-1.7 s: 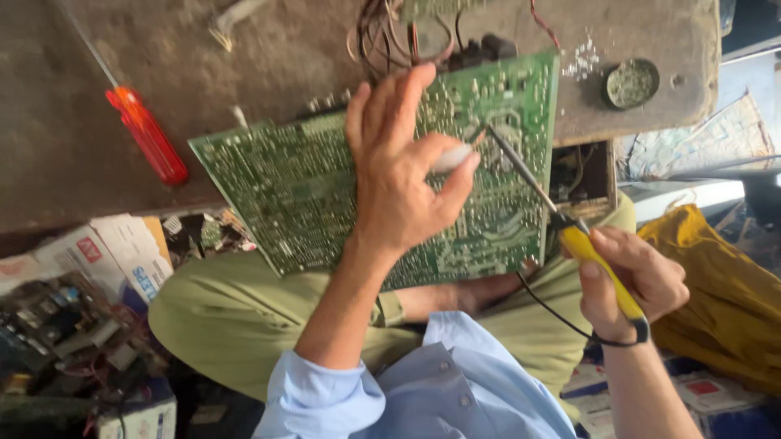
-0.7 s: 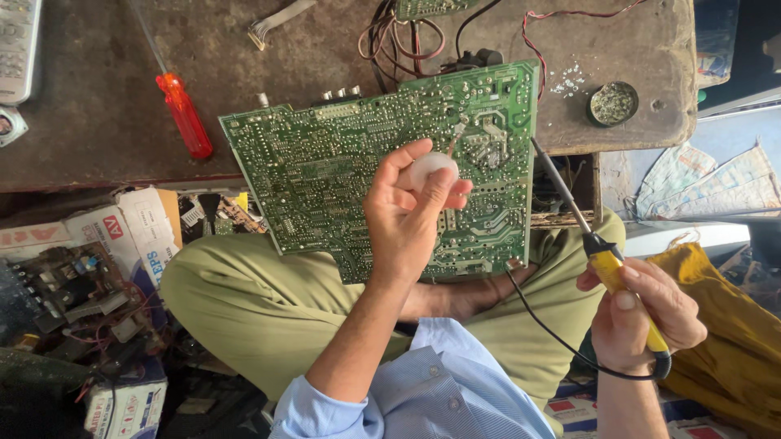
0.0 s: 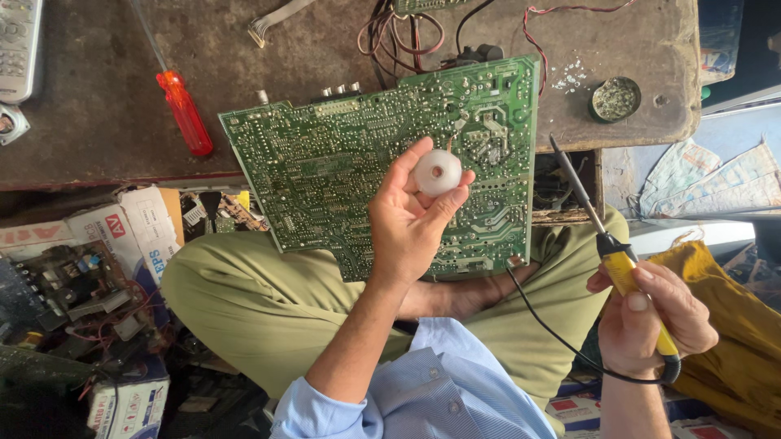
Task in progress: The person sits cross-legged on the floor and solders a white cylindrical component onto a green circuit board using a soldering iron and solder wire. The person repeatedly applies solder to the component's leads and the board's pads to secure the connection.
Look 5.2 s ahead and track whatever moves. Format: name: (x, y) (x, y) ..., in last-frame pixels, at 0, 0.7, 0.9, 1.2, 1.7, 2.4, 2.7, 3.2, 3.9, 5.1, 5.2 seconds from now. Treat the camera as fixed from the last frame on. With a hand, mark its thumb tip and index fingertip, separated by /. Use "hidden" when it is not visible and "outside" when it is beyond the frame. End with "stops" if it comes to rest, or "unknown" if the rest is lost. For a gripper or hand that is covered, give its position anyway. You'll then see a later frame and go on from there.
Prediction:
yellow-handled soldering iron: (615, 257) (586, 241) (570, 231) (562, 225) (564, 226) (591, 202) (616, 185) (632, 154) (617, 186) (588, 211) (591, 217)
small white plastic spool: (438, 172) (467, 171) (468, 167) (469, 168) (469, 170) (468, 171) (471, 169) (465, 155) (460, 159) stops
left hand: (462, 190)/(432, 141) (492, 200)/(466, 145) (493, 198)/(466, 143) (494, 197)/(464, 143) (496, 196)/(464, 145) (494, 196)/(465, 148) (496, 195)/(467, 146) (483, 186)/(464, 132) (478, 190)/(460, 143) (469, 191)/(457, 146) (468, 192)/(456, 146)
right hand: (641, 294)/(637, 277) (610, 274)/(613, 248) (590, 257)/(594, 236) (582, 250)/(586, 230) (585, 249)/(587, 230) (614, 212)/(613, 206) (649, 202)/(648, 189) (667, 156)/(668, 147) (640, 193)/(642, 187) (629, 225)/(604, 219) (631, 233)/(607, 224)

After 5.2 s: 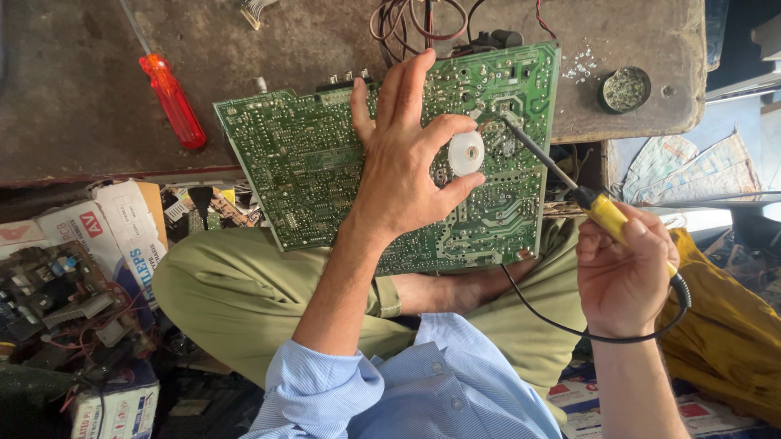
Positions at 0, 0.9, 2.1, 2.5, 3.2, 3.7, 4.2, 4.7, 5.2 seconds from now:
yellow-handled soldering iron: (599, 209) (565, 222) (714, 258) (716, 259) (678, 233) (673, 228) (715, 227) (716, 209) (713, 198)
small white plastic spool: (466, 152) (467, 151) (601, 185) (613, 171) (601, 159) (595, 161) (592, 163) (588, 166) (585, 166)
left hand: (480, 184)/(469, 137) (488, 184)/(470, 136) (625, 190)/(609, 167) (624, 147)/(620, 159) (622, 145)/(618, 159) (618, 151)/(615, 160) (617, 151)/(614, 160) (612, 155)/(607, 163) (609, 155)/(604, 163)
right hand: (640, 225)/(615, 216) (571, 240)/(581, 233) (718, 286)/(727, 280) (721, 279)/(731, 274) (680, 250)/(691, 247) (677, 248)/(687, 244) (728, 241)/(729, 234) (739, 227)/(732, 215) (728, 217)/(729, 206)

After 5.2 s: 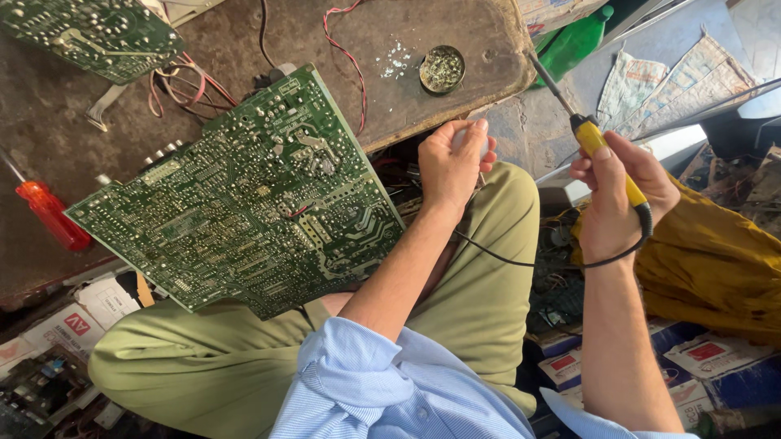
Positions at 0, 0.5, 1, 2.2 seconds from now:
yellow-handled soldering iron: (588, 135) (583, 151) (574, 154) (553, 179)
right hand: (606, 151)/(608, 137) (591, 170)/(597, 162) (577, 176)/(584, 164) (561, 199)/(565, 185)

